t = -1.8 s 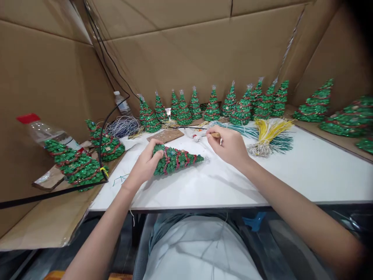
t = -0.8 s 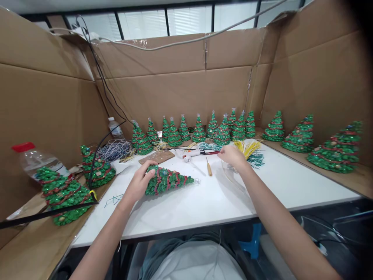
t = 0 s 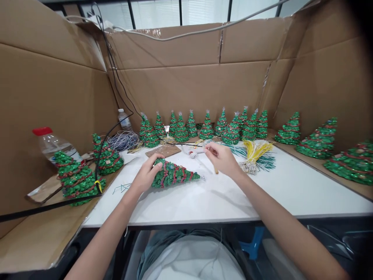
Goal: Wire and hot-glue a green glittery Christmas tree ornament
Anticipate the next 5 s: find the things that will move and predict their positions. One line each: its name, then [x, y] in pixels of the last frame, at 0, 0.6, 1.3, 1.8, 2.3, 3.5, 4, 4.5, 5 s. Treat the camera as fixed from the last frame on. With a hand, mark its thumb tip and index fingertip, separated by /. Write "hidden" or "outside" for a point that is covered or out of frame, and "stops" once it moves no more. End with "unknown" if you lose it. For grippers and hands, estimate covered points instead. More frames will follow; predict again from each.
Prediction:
green glittery Christmas tree ornament: [172, 173] [170, 174] [169, 174] [169, 174] [168, 175] [166, 175] stops
yellow and white wire lead: [199, 148] [179, 173] [178, 174] [178, 177] [175, 182] [176, 177] [178, 180] hidden hidden
right hand: [206, 150]/[204, 152] [188, 171]/[187, 173] [188, 173]/[187, 175] [187, 179]/[190, 184] [182, 184]/[188, 189] [177, 176]/[179, 179] [178, 177]/[180, 183] [176, 177]/[176, 181] [175, 177]/[176, 181]

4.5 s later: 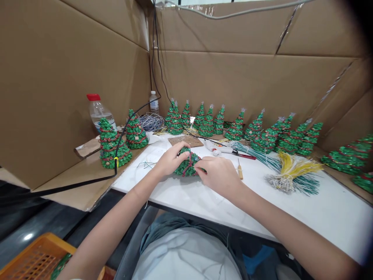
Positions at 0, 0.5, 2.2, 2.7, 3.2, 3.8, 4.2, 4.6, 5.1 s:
left hand: [189, 152]/[191, 150] [189, 153]/[191, 151] [184, 148]/[188, 157] [189, 150]/[191, 157] stops

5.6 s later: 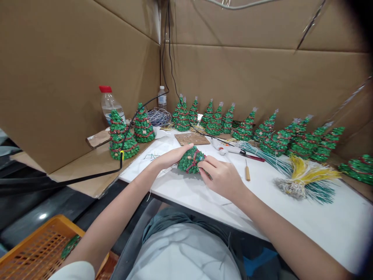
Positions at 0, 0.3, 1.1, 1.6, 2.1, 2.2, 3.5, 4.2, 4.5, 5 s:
yellow and white wire lead: [207, 174] [207, 174] [206, 175] [204, 172] [205, 172] [204, 172] [207, 166] [211, 169] [212, 171] [213, 173]
left hand: [195, 144]/[197, 155] [195, 144]/[198, 154] [195, 144]/[198, 154] [195, 144]/[196, 156] [195, 145]/[197, 155] [195, 145]/[197, 156] [184, 159]/[187, 156] [193, 169]/[194, 168] [199, 171]/[196, 169] [201, 171]/[198, 169]
right hand: [203, 168]/[201, 169] [205, 167]/[204, 170] [203, 168]/[203, 171] [201, 167]/[201, 172] [202, 169]/[201, 173] [203, 171]/[203, 174] [209, 168]/[208, 172] stops

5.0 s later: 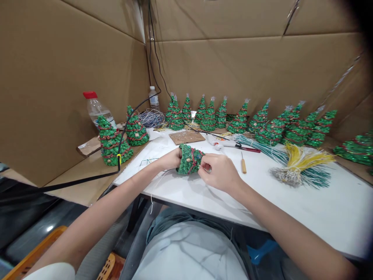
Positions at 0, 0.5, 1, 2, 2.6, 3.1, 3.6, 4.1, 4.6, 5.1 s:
yellow and white wire lead: [207, 170] [220, 200] [229, 206] [226, 206] [222, 204] [218, 206] [220, 206] [214, 200] [237, 210] [211, 176]
right hand: [202, 167]/[204, 171] [202, 168]/[203, 171] [201, 167]/[203, 172] [201, 164]/[202, 167] [202, 165]/[201, 169] [200, 165]/[200, 170] [200, 165]/[200, 168] [202, 170]/[204, 172] [203, 168]/[204, 172] [207, 175]/[207, 180]

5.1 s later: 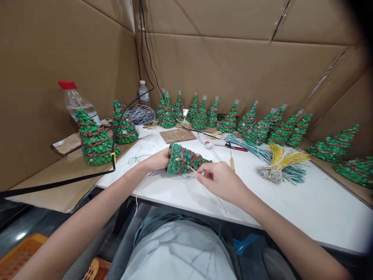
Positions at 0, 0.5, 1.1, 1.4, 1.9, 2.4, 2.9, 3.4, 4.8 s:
yellow and white wire lead: [201, 176] [202, 176] [201, 172] [200, 170] [199, 167] [200, 169] [194, 169] stops
left hand: [184, 166]/[182, 165] [183, 167]/[183, 166] [182, 168]/[181, 167] [181, 168]/[182, 168] [178, 167]/[178, 171] [172, 168]/[171, 171] [173, 167]/[164, 171] [174, 168]/[165, 169] [175, 168]/[172, 170]
right hand: [197, 175]/[197, 180] [200, 173]/[198, 181] [197, 168]/[195, 173] [198, 167]/[195, 171] [199, 167]/[195, 170] [197, 168]/[195, 171] [196, 172]/[195, 173] [197, 174]/[195, 175] [197, 174]/[195, 176]

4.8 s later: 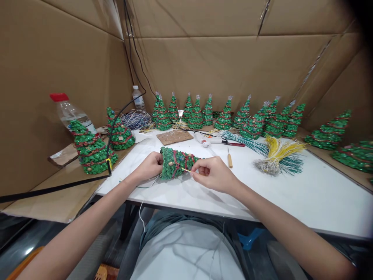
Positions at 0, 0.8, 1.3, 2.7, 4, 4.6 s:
yellow and white wire lead: [189, 171] [189, 171] [188, 170] [189, 176] [152, 153] [147, 167]
left hand: [172, 170]/[170, 172] [166, 167]/[167, 170] [162, 167]/[166, 170] [161, 161]/[158, 165] [149, 151]/[143, 157] [147, 151]/[141, 159]
right hand: [194, 174]/[193, 177] [194, 174]/[193, 177] [194, 174]/[194, 178] [176, 177]/[179, 154] [182, 177]/[182, 156] [181, 172]/[179, 173]

